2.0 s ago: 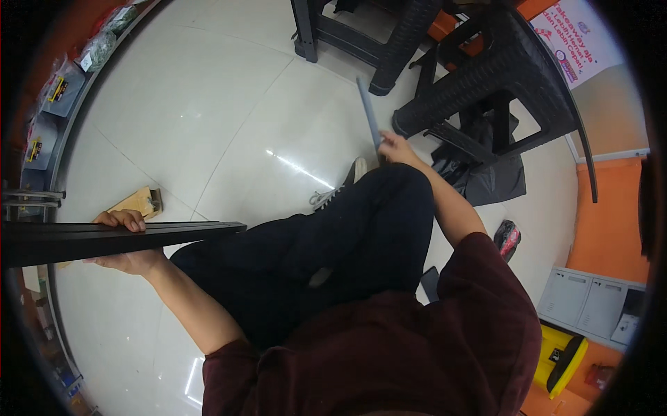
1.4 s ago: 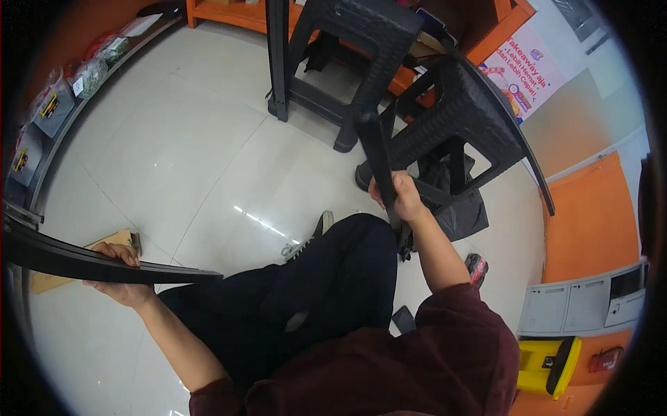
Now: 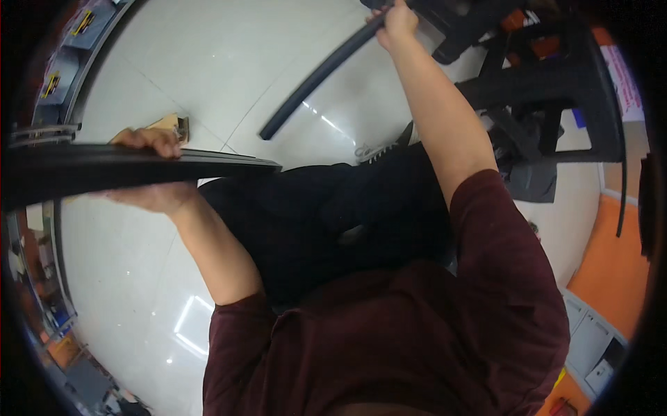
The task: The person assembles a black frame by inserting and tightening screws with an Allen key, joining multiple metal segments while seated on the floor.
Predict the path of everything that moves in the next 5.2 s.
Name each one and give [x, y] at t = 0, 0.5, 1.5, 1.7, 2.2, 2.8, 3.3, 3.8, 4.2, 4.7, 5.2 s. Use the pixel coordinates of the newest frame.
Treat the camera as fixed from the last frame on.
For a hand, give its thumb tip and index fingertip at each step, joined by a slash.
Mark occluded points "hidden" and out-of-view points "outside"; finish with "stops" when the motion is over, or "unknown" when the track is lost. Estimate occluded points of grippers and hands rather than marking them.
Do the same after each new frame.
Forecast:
black U-shaped metal frame: [141, 170] [145, 195] [155, 196] [152, 190] [155, 187] [151, 190] [151, 189] [153, 188] [145, 193] stops
black metal crossbar: [365, 34] [326, 64] [325, 59] [330, 50] [315, 50] [316, 57] [316, 51] [314, 55] [313, 57] [320, 52] [320, 56]
left hand: [93, 216]/[136, 145] [86, 240]/[124, 170] [93, 237]/[127, 175] [94, 228]/[131, 169] [93, 220]/[131, 170] [90, 222]/[129, 170] [90, 220]/[130, 165] [91, 221]/[129, 168] [101, 218]/[134, 174] [108, 207]/[144, 169] [107, 212]/[140, 170]
right hand: outside/[389, 1] [358, 13]/[361, 22] [353, 19]/[352, 27] [349, 20]/[352, 26] [333, 24]/[325, 28] [334, 27]/[340, 30] [326, 25]/[344, 29] [323, 26]/[350, 27] [319, 29]/[346, 30] [323, 29]/[348, 29] [326, 28]/[345, 24]

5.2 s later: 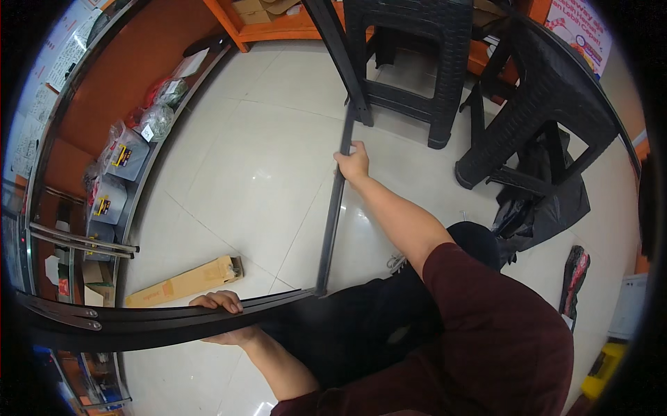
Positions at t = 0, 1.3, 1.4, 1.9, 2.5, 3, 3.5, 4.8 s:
black U-shaped metal frame: [217, 320] [205, 326] [201, 330] [192, 344] [197, 344] [200, 339] [210, 337] [205, 315]
black metal crossbar: [339, 182] [320, 213] [321, 213] [323, 216] [321, 215] [326, 204] [330, 194] [356, 221]
left hand: [187, 331]/[210, 305] [171, 333]/[197, 301] [173, 332]/[199, 303] [175, 341]/[198, 309] [181, 340]/[201, 308] [182, 331]/[203, 305] [187, 333]/[203, 310] [209, 306]/[194, 294]
right hand: [336, 155]/[350, 144] [319, 219]/[316, 224] [321, 221]/[318, 225] [320, 227]/[320, 231] [319, 226]/[321, 228] [320, 225]/[322, 227] [319, 228]/[323, 229] [342, 241]/[342, 237]

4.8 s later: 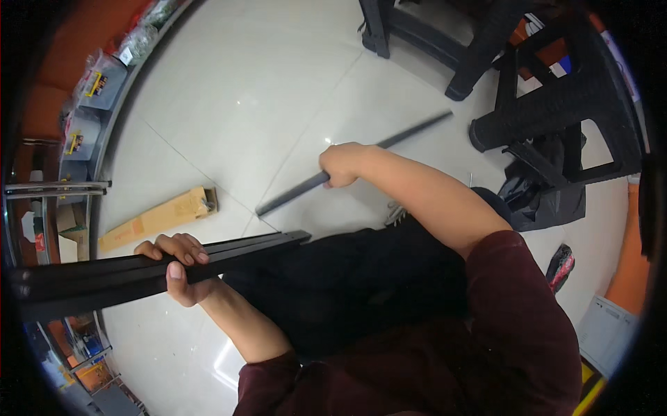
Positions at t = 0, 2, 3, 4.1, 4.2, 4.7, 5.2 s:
black U-shaped metal frame: [172, 270] [184, 179] [203, 175] stops
black metal crossbar: [354, 162] hidden [332, 131] [322, 121] [319, 122] [319, 122] [325, 119]
left hand: [174, 268]/[156, 250] [169, 157]/[178, 164] [220, 187]/[215, 194] [239, 187]/[244, 204] [234, 189]/[239, 205] [231, 193]/[216, 193] [287, 190]/[272, 170]
right hand: [335, 182]/[336, 178] [385, 44]/[384, 33] [308, 183]/[294, 182] [312, 165]/[300, 142] [337, 140]/[332, 114] [492, 268]/[494, 266] [474, 262]/[493, 244]

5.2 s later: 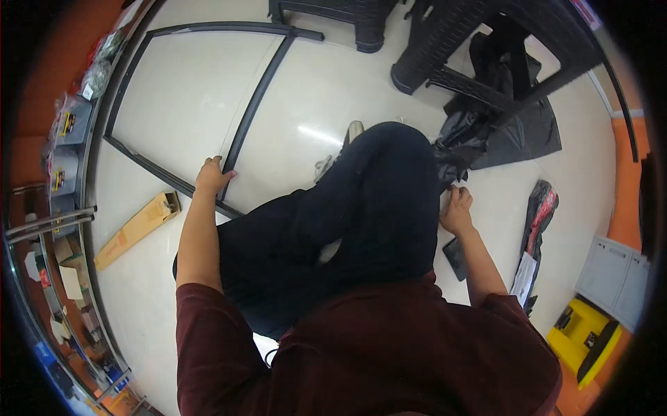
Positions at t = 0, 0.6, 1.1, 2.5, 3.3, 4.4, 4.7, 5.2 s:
black U-shaped metal frame: [162, 174] [162, 174] [162, 174] [162, 174] [162, 174] [210, 170] stops
black metal crossbar: [253, 104] [248, 110] [252, 106] [236, 135] stops
small black screw: hidden hidden hidden hidden hidden [211, 224] [213, 208] [212, 209]
left hand: [234, 174]/[219, 160] [228, 180]/[224, 166] [228, 178]/[227, 160] [247, 364]/[235, 367] [302, 345]/[279, 352] [211, 229]/[215, 228] [214, 212]/[214, 213] [214, 208]/[211, 208]
right hand: [435, 208]/[451, 186] [447, 207]/[452, 190] [441, 209]/[449, 192] [408, 140]/[408, 138] [433, 147]/[436, 143] [238, 214]/[226, 187] [232, 210]/[221, 186] [231, 217]/[219, 195]

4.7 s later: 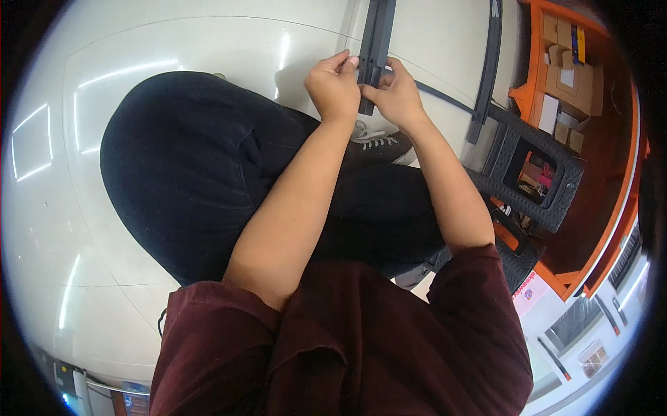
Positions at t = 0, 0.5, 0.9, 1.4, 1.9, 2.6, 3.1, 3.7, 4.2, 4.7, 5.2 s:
black U-shaped metal frame: [379, 26] [376, 26] [369, 27] [365, 24] [366, 23] [371, 22] [376, 22] [371, 23] [344, 5] outside outside
black metal crossbar: [436, 93] [436, 93] [436, 93] [436, 93] [436, 93] [436, 93] [436, 93] [436, 93] [436, 93] [424, 87] [420, 85]
small black screw: [361, 59] [358, 56] [357, 54] [357, 53] [357, 54] [358, 56] [361, 57] [355, 51] [349, 45] [353, 47] [356, 50]
left hand: [353, 60]/[347, 56] [360, 61]/[347, 47] [351, 46]/[361, 56] [355, 49]/[353, 52] [355, 44]/[361, 47] [353, 50]/[358, 48] [360, 50]/[368, 55] [358, 48]/[357, 52] [345, 40]/[366, 48] [338, 34]/[355, 31] [345, 46]/[367, 44]
right hand: [360, 90]/[377, 64] [361, 95]/[375, 67] [359, 94]/[379, 62] [361, 95]/[380, 64] [361, 91]/[381, 58] [363, 92]/[377, 60] [367, 92]/[384, 63] [365, 90]/[382, 61] [410, 63]/[420, 43] [380, 62]/[372, 59] [385, 61]/[374, 53]

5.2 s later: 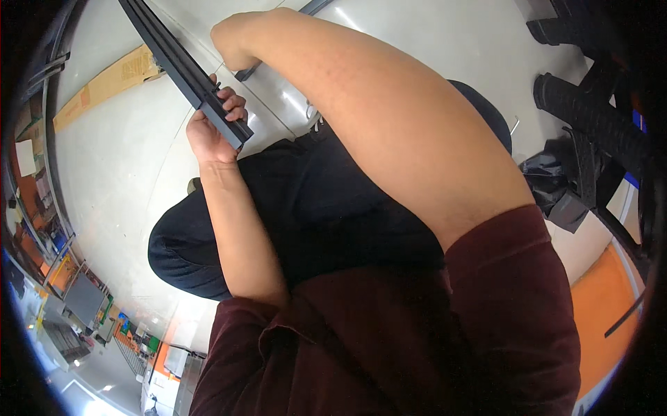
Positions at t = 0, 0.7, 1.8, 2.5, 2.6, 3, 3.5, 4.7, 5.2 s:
black U-shaped metal frame: [167, 50] [184, 58] [208, 54] [214, 48] [211, 48] [196, 43] [192, 40] [192, 35] [187, 30]
black metal crossbar: [315, 6] outside outside outside outside outside outside outside outside
small black screw: [217, 86] hidden [244, 70] [246, 72] [246, 72] [247, 74] [248, 76] hidden hidden
left hand: [207, 99]/[214, 75] [215, 97]/[226, 85] [226, 76]/[242, 74] [238, 73]/[250, 75] [237, 74]/[245, 74] [231, 80]/[232, 76] [240, 84]/[245, 83] [235, 79]/[247, 77] [232, 81]/[233, 77]
right hand: [242, 56]/[239, 56] [267, 41]/[262, 37] [292, 44]/[288, 33] [296, 45]/[291, 32] [293, 43]/[285, 30] [290, 46]/[278, 34] [287, 52]/[272, 43] [286, 51]/[274, 42] [284, 42]/[272, 41]

